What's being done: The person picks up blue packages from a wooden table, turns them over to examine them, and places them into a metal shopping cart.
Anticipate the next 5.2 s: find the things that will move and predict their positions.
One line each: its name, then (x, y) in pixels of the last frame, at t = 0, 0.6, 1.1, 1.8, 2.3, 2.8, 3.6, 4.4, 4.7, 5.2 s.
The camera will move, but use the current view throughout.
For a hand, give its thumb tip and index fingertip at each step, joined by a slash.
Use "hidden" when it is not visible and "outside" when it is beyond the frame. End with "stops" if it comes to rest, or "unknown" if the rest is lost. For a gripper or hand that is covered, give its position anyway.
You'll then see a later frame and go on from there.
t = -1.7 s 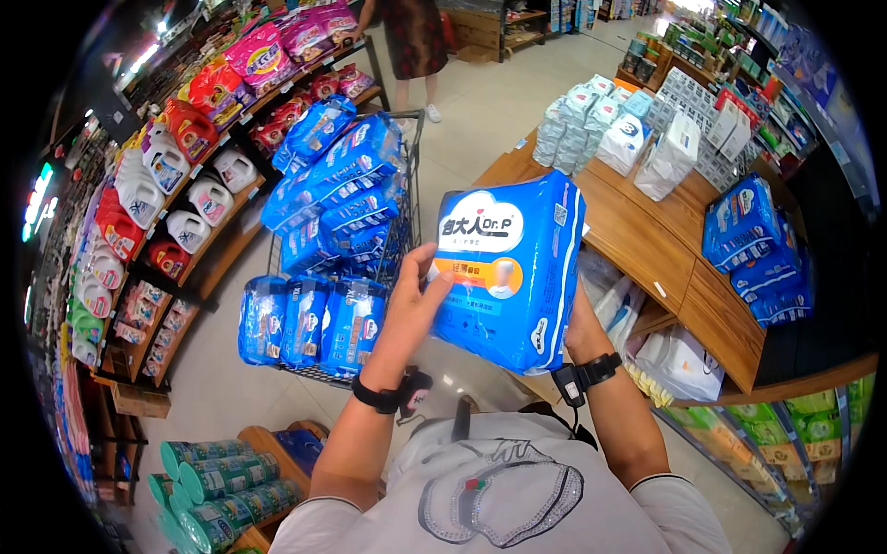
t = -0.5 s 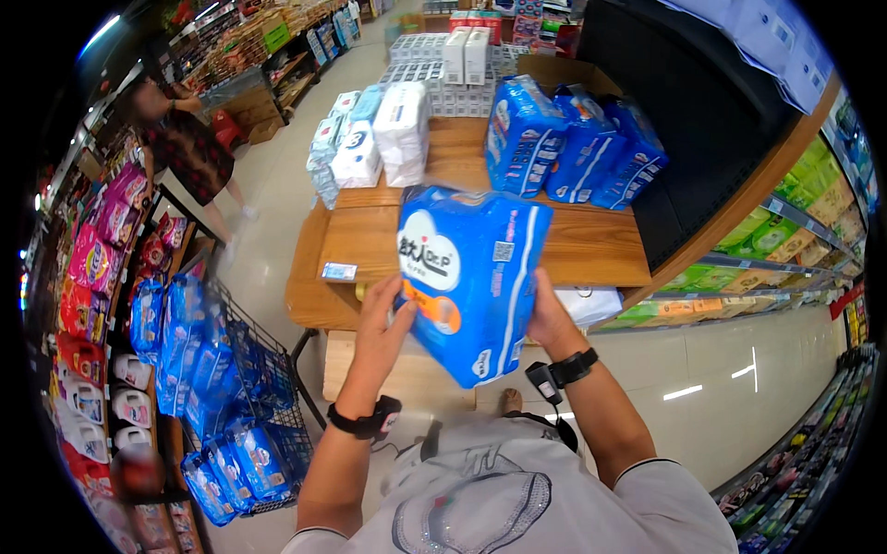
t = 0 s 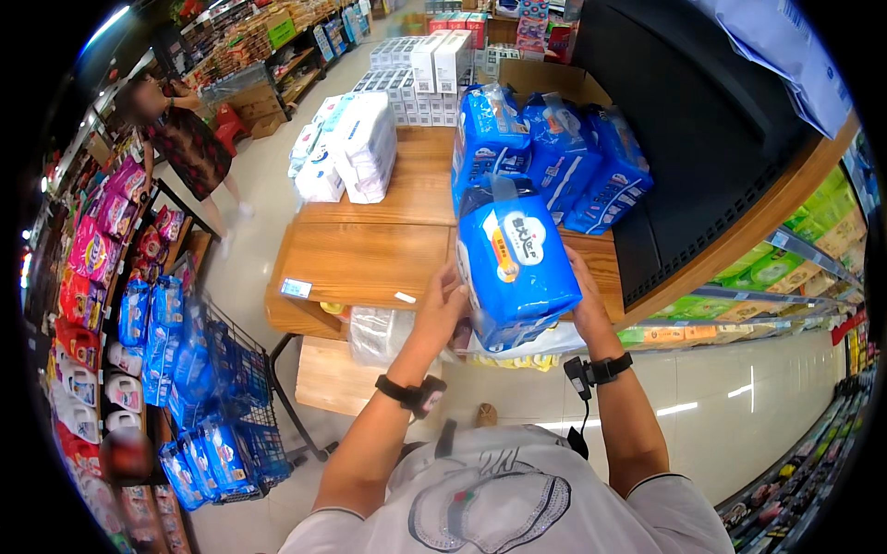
blue Dr.P diaper pack with orange stripe: (516, 266) (544, 260) (553, 248) (551, 246) (564, 248) (574, 253) (580, 254) (585, 261) (588, 259) (582, 255)
left hand: (464, 286)/(456, 265) (524, 317)/(517, 292) (529, 343)/(523, 318) (528, 338)/(522, 305) (544, 337)/(537, 302) (483, 283)/(484, 289) (421, 265)/(421, 271) (430, 271)/(429, 276) stops
right hand: (570, 258)/(554, 247) (614, 258)/(592, 248) (631, 235)/(611, 234) (630, 237)/(612, 235) (638, 243)/(624, 238) (638, 246)/(624, 241) (635, 249)/(626, 247) (635, 254)/(629, 251) (638, 253)/(632, 250) (635, 252)/(625, 252)

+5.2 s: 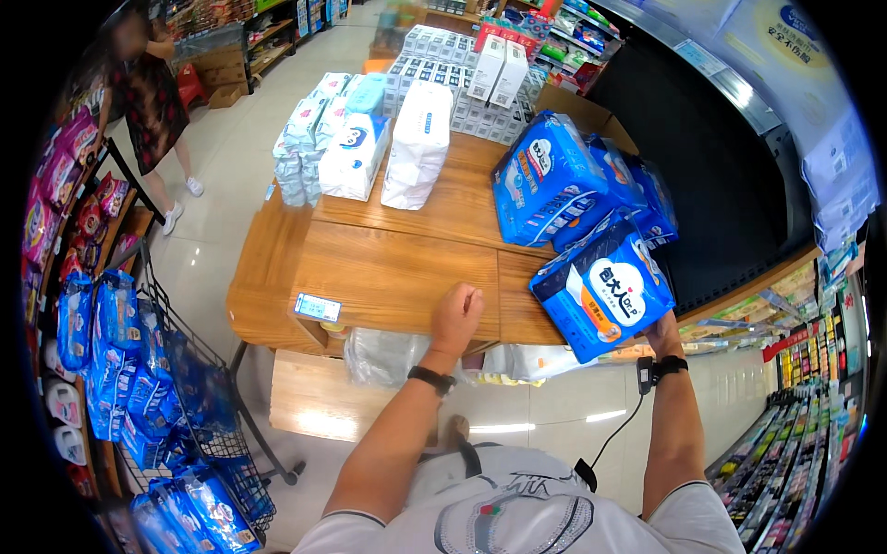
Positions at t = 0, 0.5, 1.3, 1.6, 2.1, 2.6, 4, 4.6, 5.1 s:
blue Dr.P diaper pack with orange stripe: (604, 288) (601, 290) (597, 290) (590, 284) (465, 237) (445, 241) (438, 243) (453, 250) (459, 244)
left hand: (479, 296)/(474, 300) (479, 295)/(473, 300) (479, 291)/(474, 295) (474, 286)/(472, 293) (357, 262)/(359, 244) (379, 274)/(365, 254) (376, 272)/(364, 256) (366, 274)/(374, 264) (375, 271)/(381, 259)
right hand: (655, 291)/(641, 289) (658, 291)/(648, 290) (664, 290)/(647, 285) (661, 286)/(647, 281) (550, 231)/(537, 234) (560, 214)/(562, 223) (549, 242)/(553, 248) (493, 302)/(502, 260) (504, 280)/(499, 261)

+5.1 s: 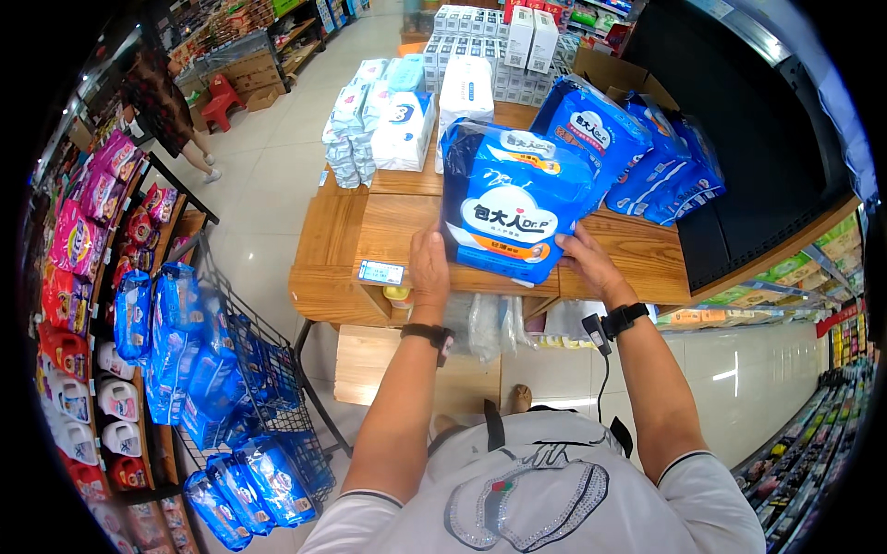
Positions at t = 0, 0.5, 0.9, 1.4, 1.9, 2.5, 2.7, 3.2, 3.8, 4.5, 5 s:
blue Dr.P diaper pack with orange stripe: (513, 202) (510, 203) (494, 206) (502, 204) (496, 206) (460, 194) stops
blue Dr.P XL underpad pack: (592, 136) (592, 136) (592, 136) (592, 136) (592, 136) (592, 136) (594, 147) (595, 158) (591, 170) (589, 176) (589, 178)
left hand: (433, 234)/(439, 224) (432, 235)/(436, 225) (420, 237)/(423, 228) (424, 236)/(429, 226) (421, 236)/(423, 226) (397, 244)/(378, 233) (405, 274)/(388, 259) (493, 312)/(485, 297) (526, 299)/(509, 273) (564, 274)/(541, 240) (563, 276)/(534, 244)
right hand: (559, 234)/(553, 218) (555, 242)/(552, 218) (542, 250)/(541, 221) (546, 244)/(538, 227) (539, 249)/(537, 224) (531, 224)/(531, 211) (593, 191)/(597, 191) (580, 192)/(582, 191) (559, 222)/(561, 219) (593, 221)/(596, 224) (578, 238)/(581, 238)

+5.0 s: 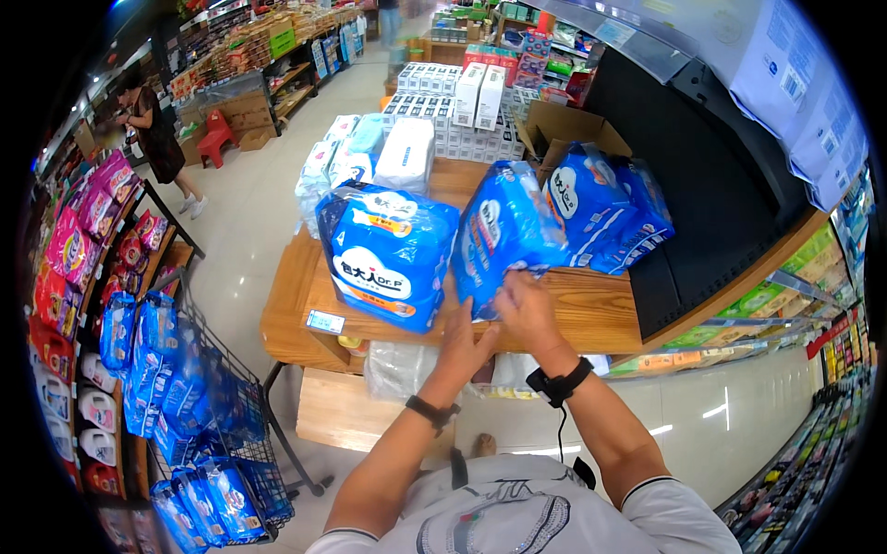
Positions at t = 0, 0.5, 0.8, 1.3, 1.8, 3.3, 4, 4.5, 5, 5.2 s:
blue Dr.P XL underpad pack: (504, 235) (505, 243) (479, 242) (469, 242) (473, 241) (490, 245) (498, 265) (494, 265) (487, 270) (459, 265)
blue Dr.P diaper pack with orange stripe: (585, 202) (585, 202) (589, 204) (569, 191) (568, 191) (544, 187) (539, 173) stops
metal shopping cart loaded with blue packs: (191, 413) (191, 413) (191, 413) (191, 413) (191, 413) (191, 413) (206, 444) (203, 428) (204, 433) (203, 469)
left hand: (494, 330)/(468, 299) (468, 313)/(462, 317) (458, 312)/(454, 317) (443, 312)/(440, 320) (448, 312)/(447, 320) (466, 310)/(464, 309) (269, 530)/(269, 533) (294, 525)/(281, 523) (303, 525)/(296, 526) (312, 545)/(306, 541)
right hand: (502, 293)/(507, 293) (523, 315)/(521, 318) (610, 223)/(620, 206) (550, 220)/(558, 194) (555, 224)/(560, 198) (570, 204)/(573, 178) (531, 251)/(529, 222) (532, 246)/(530, 218) (530, 257)/(529, 227) (506, 260)/(506, 229)

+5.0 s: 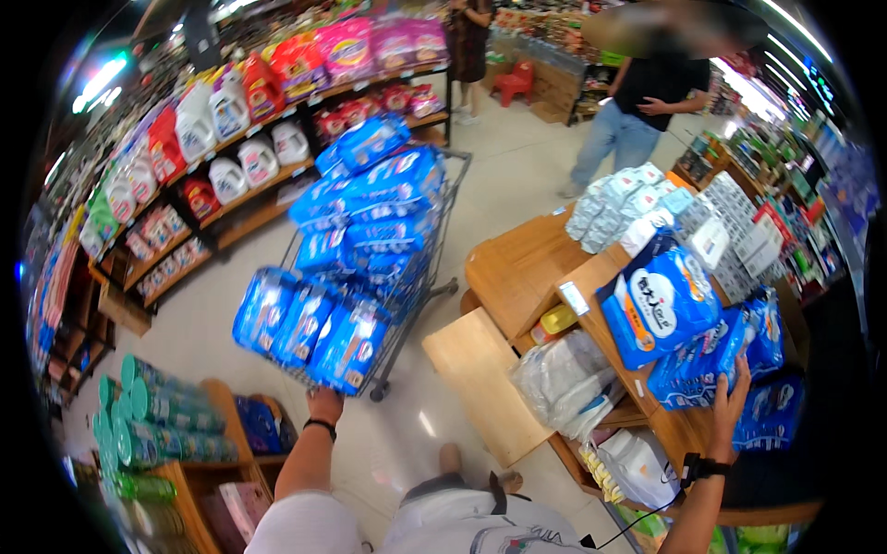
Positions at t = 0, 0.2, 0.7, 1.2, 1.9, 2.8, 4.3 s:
blue Dr.P XL underpad pack: (700, 361) (692, 341) (710, 359) (711, 354) (714, 352) (714, 342) (710, 352)
metal shopping cart loaded with blue packs: (353, 263) (322, 280) (345, 295) (339, 307) (341, 304) (343, 287) (371, 218)
left hand: (341, 394)/(332, 388) (327, 411)/(326, 404) (328, 422)/(319, 407) (323, 435)/(316, 421) (326, 446)/(320, 440) (338, 444)/(339, 440) (357, 348)/(358, 346)
right hand: (725, 377)/(738, 358) (714, 365)/(728, 346) (724, 377)/(739, 358) (723, 372)/(739, 351) (725, 365)/(740, 343) (727, 360)/(742, 338) (723, 367)/(739, 348)

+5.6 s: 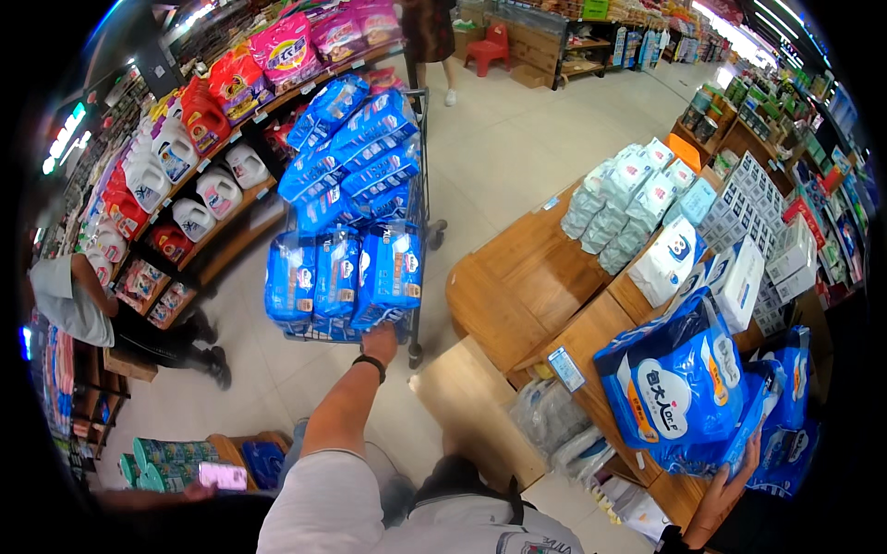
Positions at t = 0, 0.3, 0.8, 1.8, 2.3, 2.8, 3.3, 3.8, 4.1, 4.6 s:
blue Dr.P XL underpad pack: hidden (743, 419) (740, 420) (728, 433) (724, 437) (708, 455) (685, 443) (701, 467) (701, 465) (696, 454)
metal shopping cart loaded with blue packs: (356, 215) (361, 214) (371, 216) (405, 244) stops
left hand: (389, 334)/(389, 329) (396, 337)/(396, 331) (403, 343)/(401, 336) (456, 387)/(450, 373) (606, 491)/(607, 475) (663, 478)/(654, 463) (657, 500)/(652, 491) (680, 467)/(696, 429) (655, 498)/(681, 457) (633, 486)/(650, 454)

